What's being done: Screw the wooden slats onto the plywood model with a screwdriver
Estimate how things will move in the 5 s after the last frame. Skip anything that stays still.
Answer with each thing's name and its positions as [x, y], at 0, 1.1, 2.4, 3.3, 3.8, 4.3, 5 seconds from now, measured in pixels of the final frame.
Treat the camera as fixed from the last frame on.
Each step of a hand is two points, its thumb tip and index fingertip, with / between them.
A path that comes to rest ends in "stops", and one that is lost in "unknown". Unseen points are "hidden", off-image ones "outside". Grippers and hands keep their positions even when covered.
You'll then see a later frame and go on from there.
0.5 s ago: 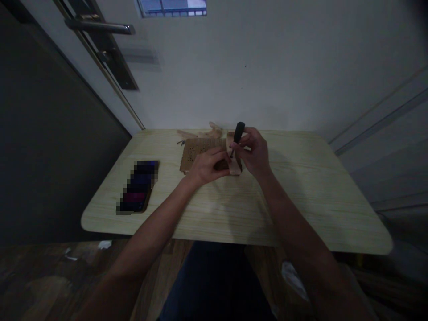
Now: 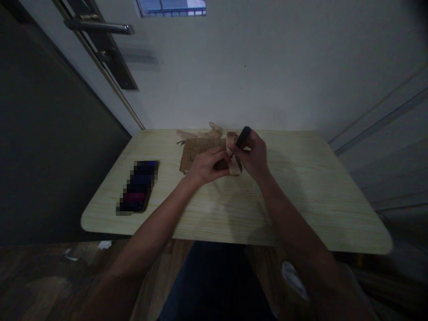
black-handled screwdriver: [241, 140] [242, 137] [247, 141] [255, 134] [240, 142] stops
light wooden slat: [210, 134] [210, 134] [210, 134] [210, 134] [210, 133] [210, 132] [215, 143]
left hand: [235, 172]/[229, 164] [234, 171]/[229, 163] [233, 169]/[227, 161] [218, 161]/[227, 160] [205, 137]/[207, 135] [207, 134]/[209, 132] [198, 139]/[199, 141]
right hand: [225, 144]/[240, 144] [229, 142]/[233, 140] [236, 138]/[237, 145] [245, 132]/[244, 140] [228, 141]/[229, 145] stops

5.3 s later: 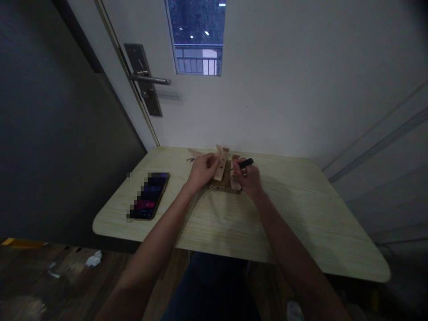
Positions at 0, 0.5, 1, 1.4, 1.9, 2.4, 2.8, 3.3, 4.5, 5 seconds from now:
left hand: [218, 160]/[217, 166] [225, 169]/[226, 163] [223, 173]/[225, 159] [226, 172]/[225, 159] [224, 172]/[224, 165] [225, 171]/[224, 163] [227, 169]/[226, 162] [208, 153]/[212, 153] [187, 155]/[188, 153] [214, 158]/[218, 157]

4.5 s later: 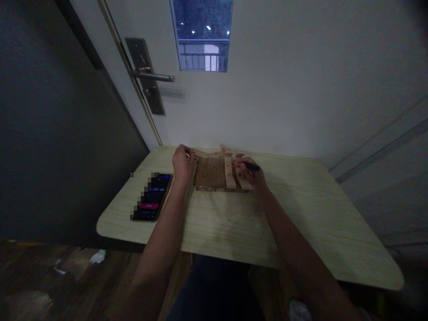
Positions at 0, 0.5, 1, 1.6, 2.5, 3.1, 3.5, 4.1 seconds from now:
black-handled screwdriver: [248, 165] [249, 164] [250, 164] [250, 163] [250, 165] [249, 164] [252, 164] [242, 145]
small metal screw: [188, 157] hidden hidden [220, 160] [231, 161] stops
left hand: [190, 154]/[192, 153] [218, 159]/[223, 157] [212, 166]/[218, 160] [217, 163]/[217, 165] [229, 165]/[232, 163] [229, 165]/[231, 166] [229, 165]/[231, 165] [228, 166]/[231, 161]
right hand: [241, 165]/[238, 166] [242, 164]/[238, 165] [242, 163]/[239, 163] [242, 163]/[240, 165] [242, 163]/[239, 164] [242, 163]/[239, 163] [245, 162]/[241, 162] [232, 145]/[239, 151]

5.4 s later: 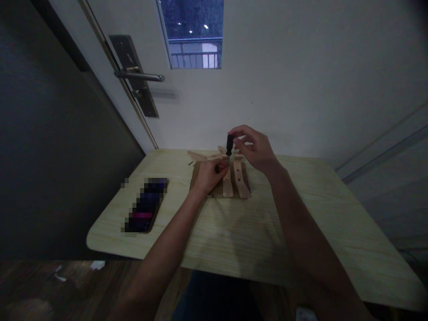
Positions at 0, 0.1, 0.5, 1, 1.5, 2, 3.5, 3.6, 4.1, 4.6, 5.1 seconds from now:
left hand: [225, 169]/[226, 169] [226, 169]/[226, 169] [226, 170]/[227, 169] [226, 168]/[226, 170] [229, 173]/[225, 168] stops
right hand: [232, 140]/[230, 136] [233, 140]/[231, 137] [229, 140]/[227, 136] [226, 145]/[219, 140] [223, 148]/[224, 140] [230, 144]/[222, 138] [225, 148]/[228, 140] [224, 148]/[225, 142] [231, 148]/[222, 139] [221, 150]/[222, 144] [227, 148]/[221, 140]

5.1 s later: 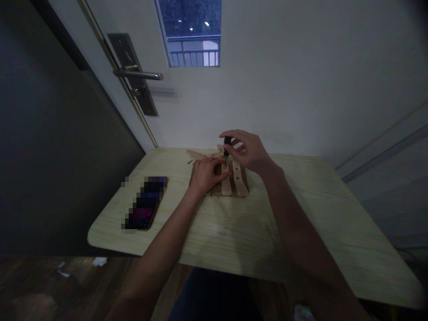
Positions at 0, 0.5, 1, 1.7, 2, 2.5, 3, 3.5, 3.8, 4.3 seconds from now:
right hand: [225, 147]/[219, 139] [218, 149]/[219, 142] [223, 147]/[223, 142] [220, 150]/[220, 144] [220, 148]/[217, 142] [219, 151]/[220, 142] [223, 149]/[216, 141] [218, 151]/[216, 144] [226, 150]/[215, 142] [214, 152]/[213, 146]

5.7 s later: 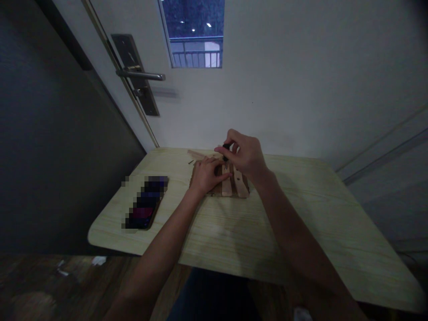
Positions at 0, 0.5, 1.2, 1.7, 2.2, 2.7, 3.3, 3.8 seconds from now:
right hand: [214, 148]/[224, 149] [225, 150]/[213, 145] [222, 153]/[211, 145] [220, 153]/[222, 150] [220, 158]/[209, 154] [215, 155]/[216, 153] [220, 153]/[211, 143] [219, 151]/[212, 146]

